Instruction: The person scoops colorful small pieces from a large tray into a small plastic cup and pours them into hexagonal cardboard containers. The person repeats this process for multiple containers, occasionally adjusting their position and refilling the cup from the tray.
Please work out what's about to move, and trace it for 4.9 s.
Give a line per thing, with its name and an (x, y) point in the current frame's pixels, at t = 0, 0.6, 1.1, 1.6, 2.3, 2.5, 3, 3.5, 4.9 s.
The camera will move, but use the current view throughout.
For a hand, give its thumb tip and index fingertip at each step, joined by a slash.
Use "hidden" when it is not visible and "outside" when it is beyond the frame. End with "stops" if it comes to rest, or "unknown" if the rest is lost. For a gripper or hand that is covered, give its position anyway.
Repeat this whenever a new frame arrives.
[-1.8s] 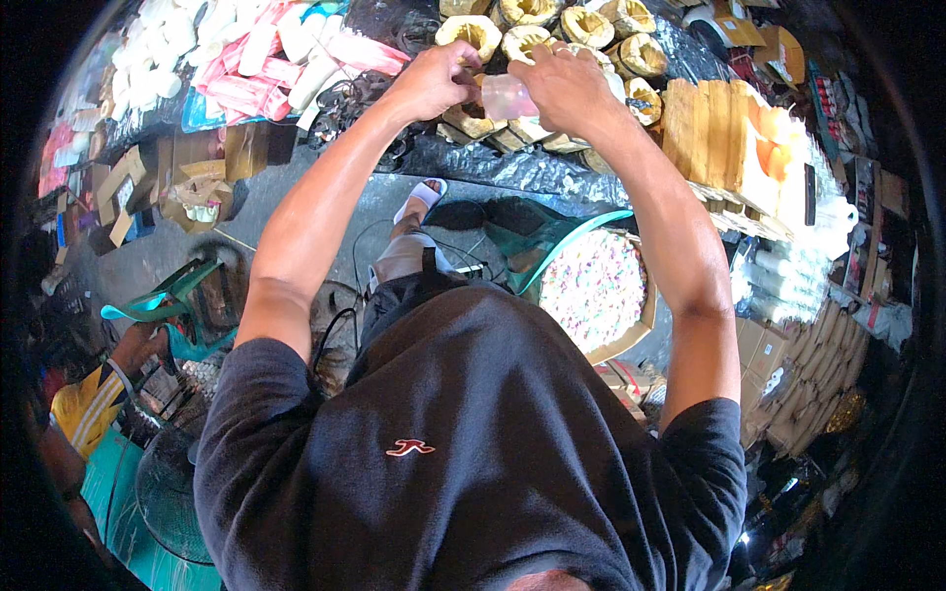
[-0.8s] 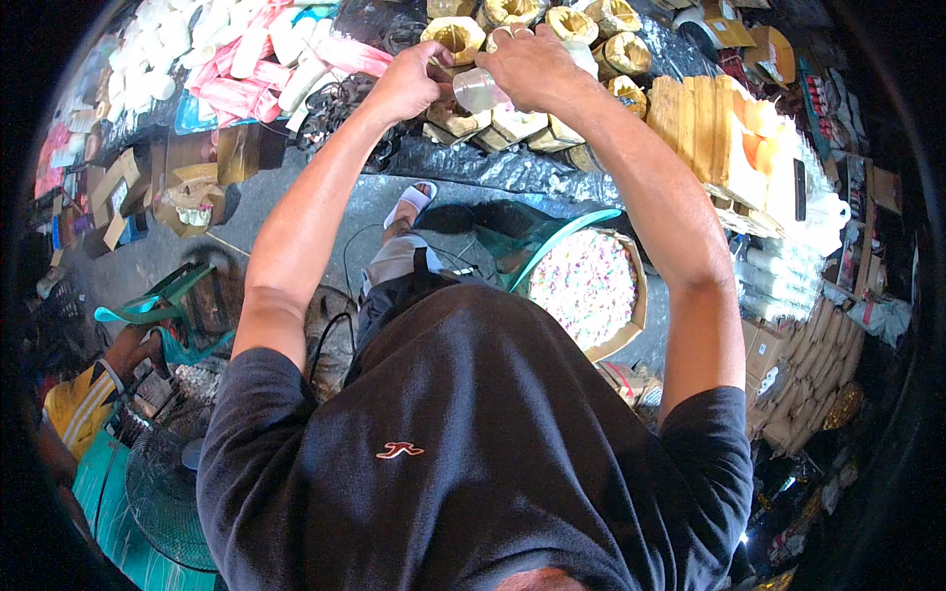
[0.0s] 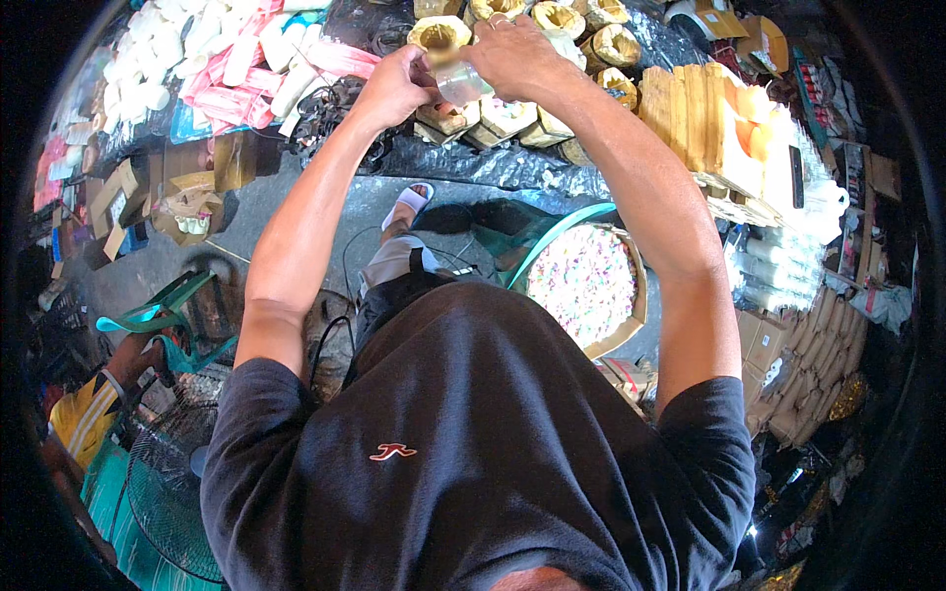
clear plastic cup: (480, 77) (510, 93) (558, 171) (549, 162) (554, 160) (554, 160) (554, 160) (513, 128) (500, 109)
left hand: (439, 94)/(428, 71) (442, 87)/(455, 73) (445, 76)/(454, 63) (452, 95)/(456, 93) (454, 89)/(458, 86) (454, 89)/(456, 89) (451, 86)/(454, 87) (448, 85)/(449, 85) (448, 110)/(457, 105)
right hand: (501, 79)/(471, 59) (524, 109)/(506, 74) (523, 180)/(560, 154) (508, 177)/(560, 155) (447, 129)/(449, 111) (448, 123)/(450, 106) (520, 180)/(568, 170) (518, 160)/(538, 114) (517, 140)/(518, 87)

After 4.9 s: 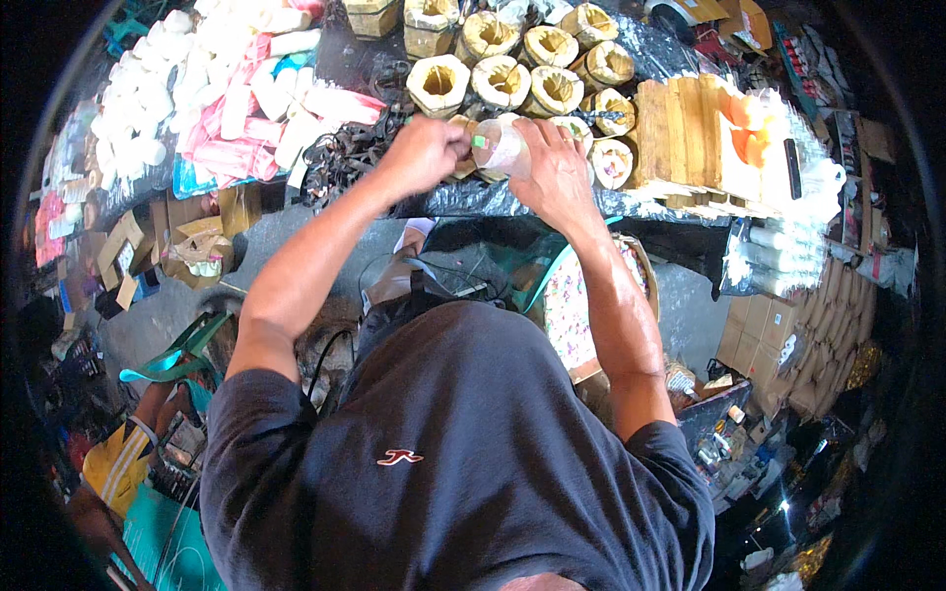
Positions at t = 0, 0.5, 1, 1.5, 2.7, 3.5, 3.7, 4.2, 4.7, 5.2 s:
clear plastic cup: (506, 148) (514, 145) (520, 139) (568, 187) (496, 52) (492, 49) (487, 47) (496, 42) (579, 203) hidden
left hand: (453, 150)/(461, 143) (450, 181)/(456, 170) (401, 132)/(401, 124) (407, 73)/(409, 66) (427, 80)/(433, 75) (429, 85)/(437, 77) (427, 85)/(435, 77) (427, 74)/(436, 66) (403, 65)/(404, 55) (468, 192)/(468, 186)
right hand: (524, 176)/(520, 124) (521, 152)/(508, 114) (539, 165)/(541, 111) (556, 211)/(587, 166) (484, 55)/(470, 40) (465, 52)/(467, 48) (461, 52)/(463, 46) (472, 49)/(469, 38) (557, 233)/(587, 181) (589, 275)/(618, 264)

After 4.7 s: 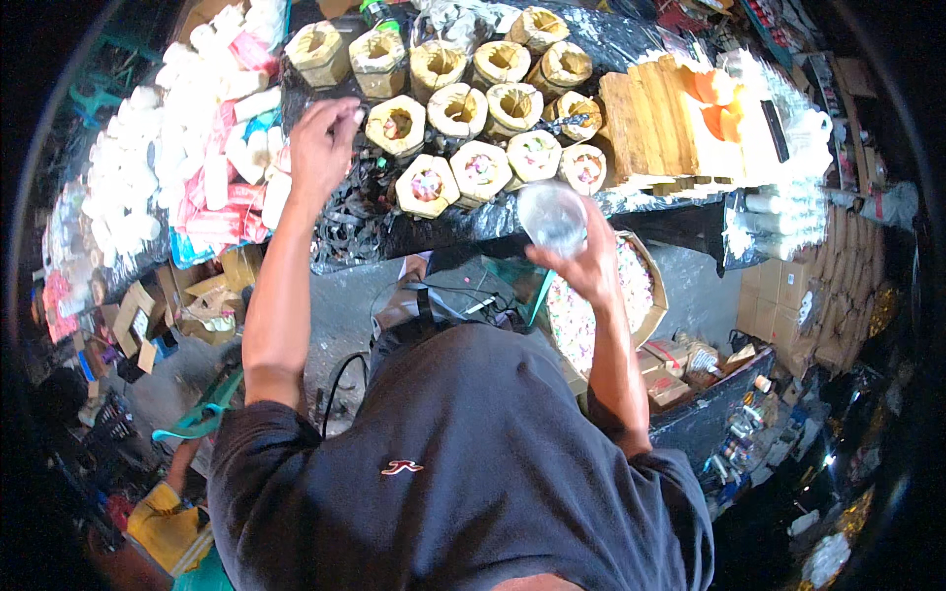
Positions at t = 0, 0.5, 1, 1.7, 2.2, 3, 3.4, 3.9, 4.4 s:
left hand: (356, 115)/(355, 104) (443, 228)/(442, 221) (381, 146)/(374, 122) (391, 158)/(376, 120) (394, 160)/(390, 101) (397, 160)/(392, 104) (403, 164)/(393, 110) (402, 165)/(376, 118) (392, 157)/(398, 95)
right hand: (535, 253)/(558, 194) (584, 280)/(612, 263) (413, 122)/(410, 116) (434, 127)/(431, 126) (471, 198)/(472, 186) (411, 125)/(416, 126) (426, 118)/(425, 111) (485, 251)/(486, 251) (473, 265)/(482, 261)

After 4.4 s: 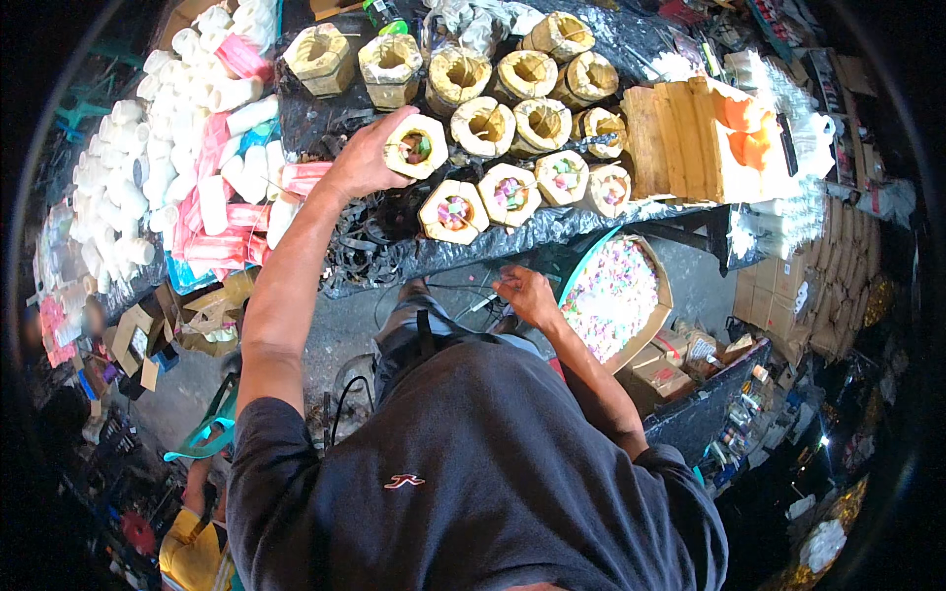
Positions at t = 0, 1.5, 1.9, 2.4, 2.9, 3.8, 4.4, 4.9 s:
yellowish hexagonal container: (415, 148) (270, 147) (253, 174) (253, 178) (256, 186) (250, 203) (351, 146) (256, 195)
left hand: (409, 176)/(415, 108) (308, 170)/(249, 123) (295, 197)/(231, 154) (296, 200)/(231, 159) (298, 208)/(235, 169) (298, 224)/(231, 186) (380, 184)/(331, 124) (298, 224)/(229, 171)
right hand: (493, 282)/(500, 275) (393, 131)/(390, 126) (384, 137)/(378, 132) (368, 119)/(369, 116) (365, 149)/(376, 136) (388, 150)/(386, 146) (444, 138)/(445, 143) (392, 176)/(392, 171)

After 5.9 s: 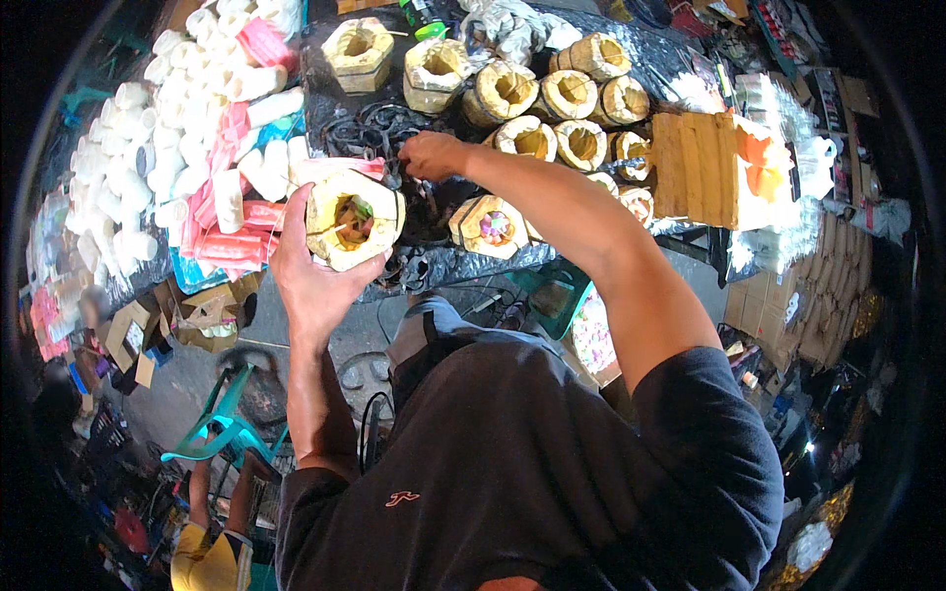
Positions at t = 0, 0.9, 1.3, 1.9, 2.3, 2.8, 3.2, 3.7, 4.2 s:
yellowish hexagonal container: (353, 220) (456, 164) (464, 168) stops
left hand: (377, 247)/(313, 183) (448, 198)/(442, 127) (446, 201)/(452, 137) (452, 143)/(458, 138) (454, 131)/(465, 123) (461, 138)/(463, 122) (458, 148)/(458, 136) (455, 140)/(455, 124) (426, 142)/(429, 126)
right hand: (408, 171)/(408, 167) (370, 215)/(369, 202) (418, 267)/(414, 247) (518, 172)/(514, 155) (482, 172)/(476, 150) (431, 197)/(436, 161) (563, 255)/(564, 251) (523, 246)/(530, 245) (551, 308)/(551, 305)

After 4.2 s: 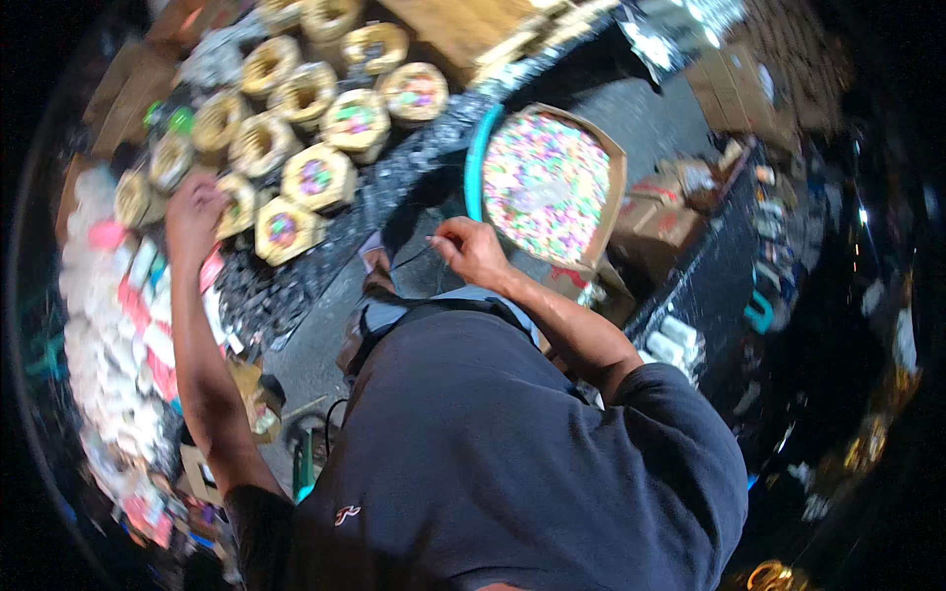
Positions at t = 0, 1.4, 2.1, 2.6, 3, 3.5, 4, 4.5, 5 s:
handful of colorful small pieces: hidden (541, 237) (504, 186) (225, 177) (232, 196) stops
left hand: (221, 199)/(217, 185) (169, 206)/(157, 192) (213, 200)/(200, 188) (225, 198)/(210, 187) (228, 210)/(218, 196) (225, 191)/(215, 186) (183, 207)/(181, 197) (240, 177)/(234, 182) (226, 216)/(218, 201)
right hand: (437, 241)/(439, 238) (544, 213)/(531, 217) (497, 148)/(493, 168) (212, 142)/(207, 152) (209, 158)/(201, 158) (256, 189)/(251, 183) (240, 197)/(252, 185) (357, 200)/(370, 196) (235, 175)/(235, 156)

